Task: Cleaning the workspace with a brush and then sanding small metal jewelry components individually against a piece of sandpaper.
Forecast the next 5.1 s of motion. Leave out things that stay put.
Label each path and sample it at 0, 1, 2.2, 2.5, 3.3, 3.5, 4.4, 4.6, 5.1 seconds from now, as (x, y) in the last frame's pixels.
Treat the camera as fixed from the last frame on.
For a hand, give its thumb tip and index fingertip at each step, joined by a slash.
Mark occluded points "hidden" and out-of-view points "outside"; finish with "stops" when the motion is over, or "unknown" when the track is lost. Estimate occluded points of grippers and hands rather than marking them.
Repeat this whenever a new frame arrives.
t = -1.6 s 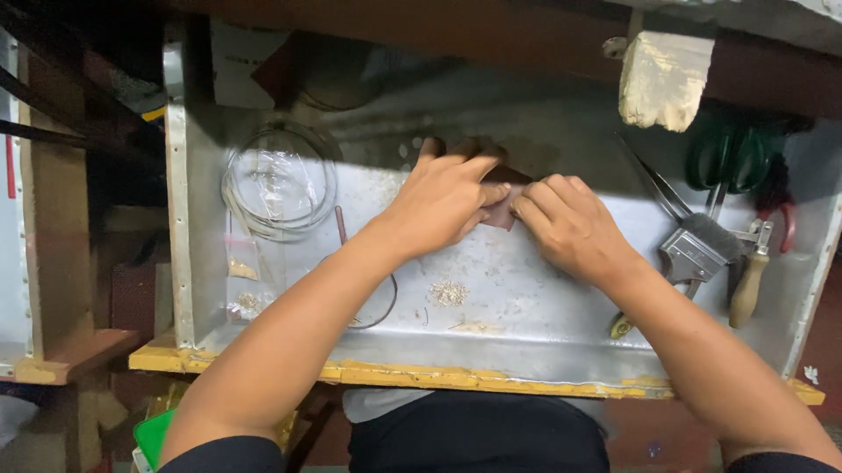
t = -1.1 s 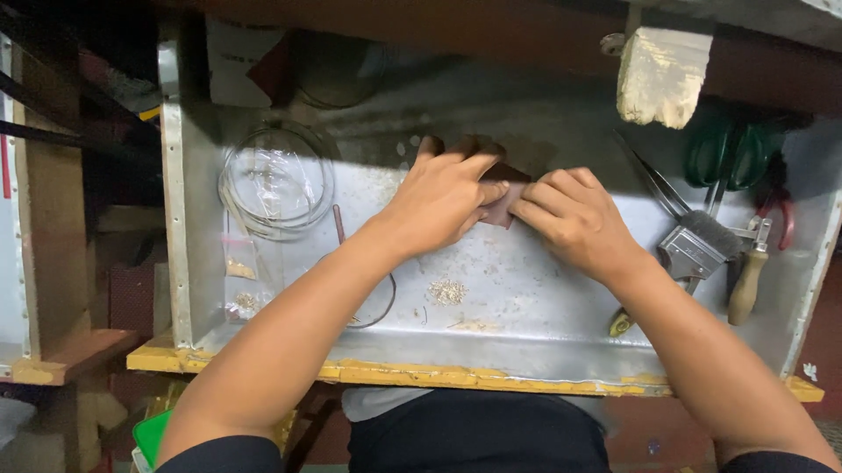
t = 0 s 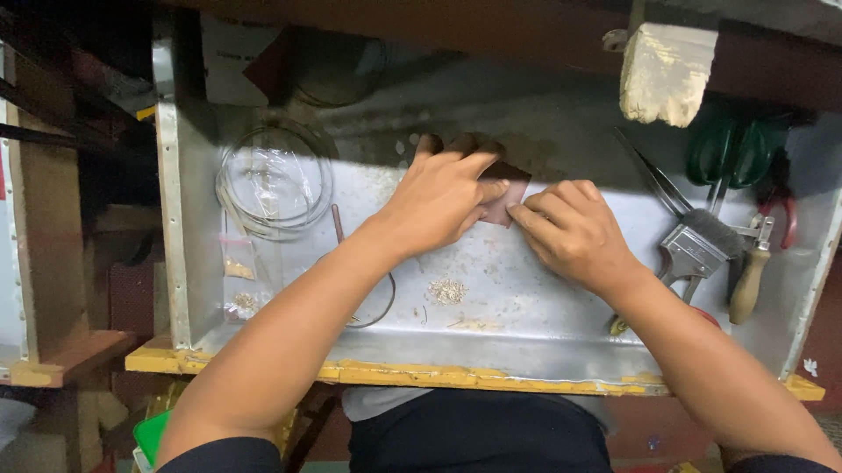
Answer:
right hand: (518, 213)/(520, 217) (514, 224)/(520, 234) (521, 208)/(530, 214) (498, 246)/(506, 245) (597, 177)/(600, 179) (605, 170)/(611, 176) (595, 222)/(593, 192) (575, 207)/(589, 206) (451, 283)/(457, 280)

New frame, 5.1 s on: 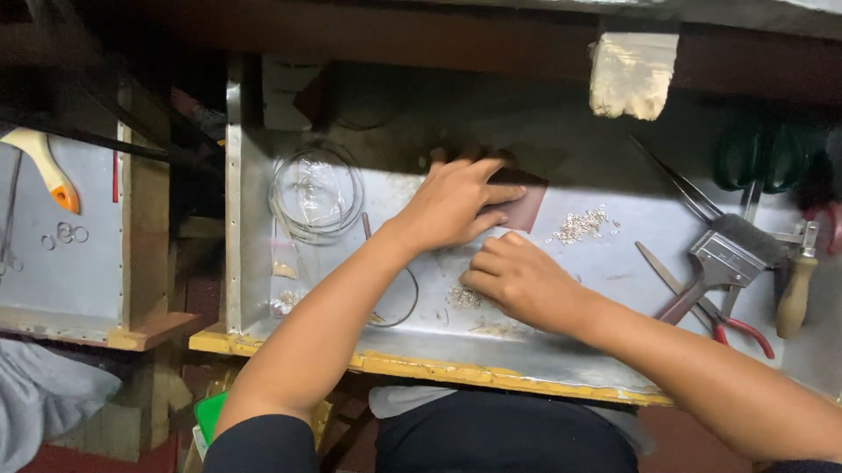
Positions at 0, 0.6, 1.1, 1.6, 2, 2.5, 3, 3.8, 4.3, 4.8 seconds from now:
tiny silver jewelry link: hidden hidden (524, 223) (531, 205) (538, 191) (538, 190) hidden hidden hidden hidden
right hand: (467, 287)/(474, 286) (519, 215)/(524, 221) (532, 229)/(535, 231) (528, 245)/(535, 240) (539, 217)/(547, 213) (542, 209)/(551, 211) (552, 201)/(553, 198) (588, 200)/(593, 201) (572, 220)/(577, 214) (496, 296)/(505, 291)

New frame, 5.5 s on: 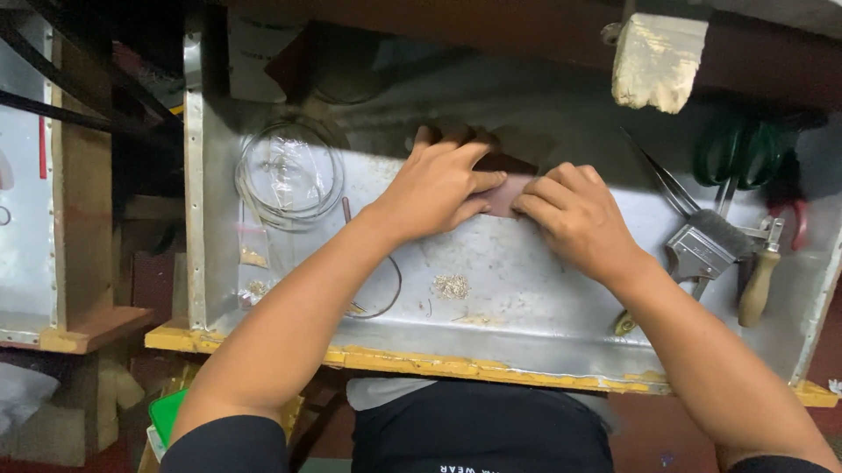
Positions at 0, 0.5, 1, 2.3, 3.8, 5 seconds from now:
right hand: (521, 200)/(522, 207) (520, 219)/(520, 217) (523, 215)/(527, 219) (539, 180)/(544, 180) (524, 211)/(527, 213) (512, 225)/(515, 229)

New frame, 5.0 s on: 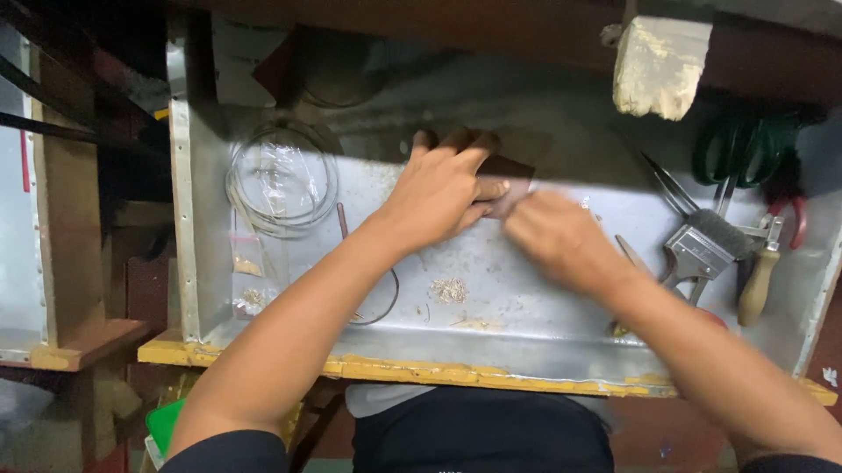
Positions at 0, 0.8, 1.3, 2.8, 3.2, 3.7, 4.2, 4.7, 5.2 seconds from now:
tiny silver jewelry link: hidden (502, 198) (527, 202) (520, 187) hidden hidden hidden hidden (503, 215)
left hand: (483, 207)/(498, 194) (479, 210)/(493, 173) (486, 208)/(496, 169) (480, 218)/(501, 187) stops
right hand: (510, 228)/(513, 232) (508, 194)/(514, 198) (529, 199)/(535, 199) (527, 214)/(528, 203) (512, 236)/(517, 231) (531, 205)/(534, 198) (545, 189)/(542, 188) (512, 225)/(514, 219) (512, 240)/(519, 240)

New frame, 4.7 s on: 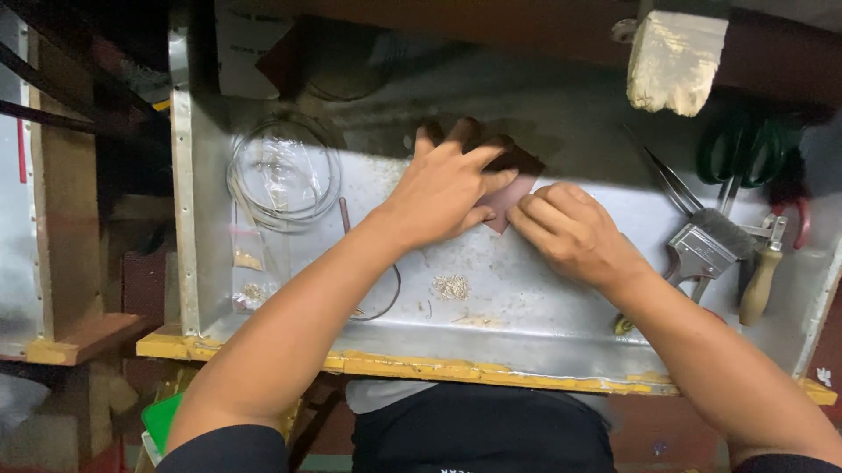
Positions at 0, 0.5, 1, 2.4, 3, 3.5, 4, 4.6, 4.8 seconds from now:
tiny silver jewelry link: hidden (506, 211) (496, 225) hidden hidden hidden hidden hidden hidden
tiny silver jewelry link: hidden hidden hidden hidden hidden hidden (514, 214) (504, 210) (523, 189)
right hand: (515, 222)/(517, 216) (515, 237)/(522, 236) (501, 267)/(503, 251) (530, 203)/(534, 201) (588, 202)/(582, 205) (471, 297)/(480, 298) (519, 220)/(526, 217) (506, 232)/(513, 230) (528, 208)/(539, 208)

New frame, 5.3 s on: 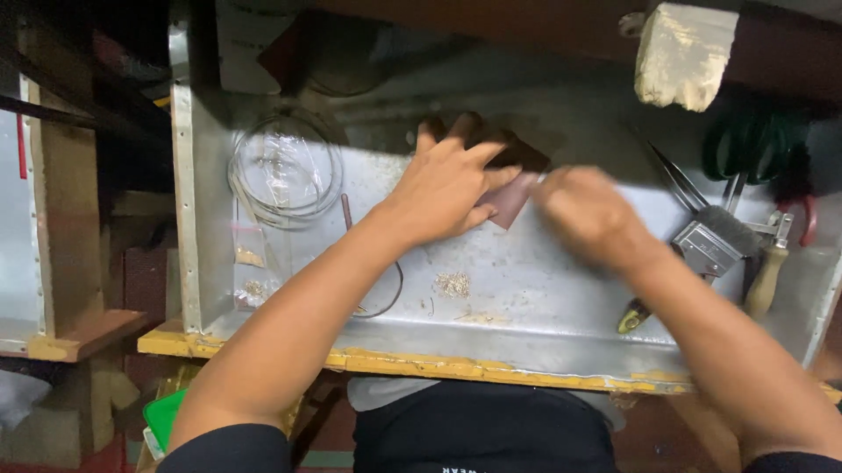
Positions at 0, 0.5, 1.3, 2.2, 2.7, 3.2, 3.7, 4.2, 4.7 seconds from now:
right hand: (538, 204)/(538, 200) (518, 240)/(522, 242) (514, 243)/(508, 235) (519, 214)/(517, 214) (526, 221)/(529, 225) (526, 224)/(535, 234) (509, 238)/(513, 241) (523, 239)/(517, 244) (536, 202)/(533, 216)

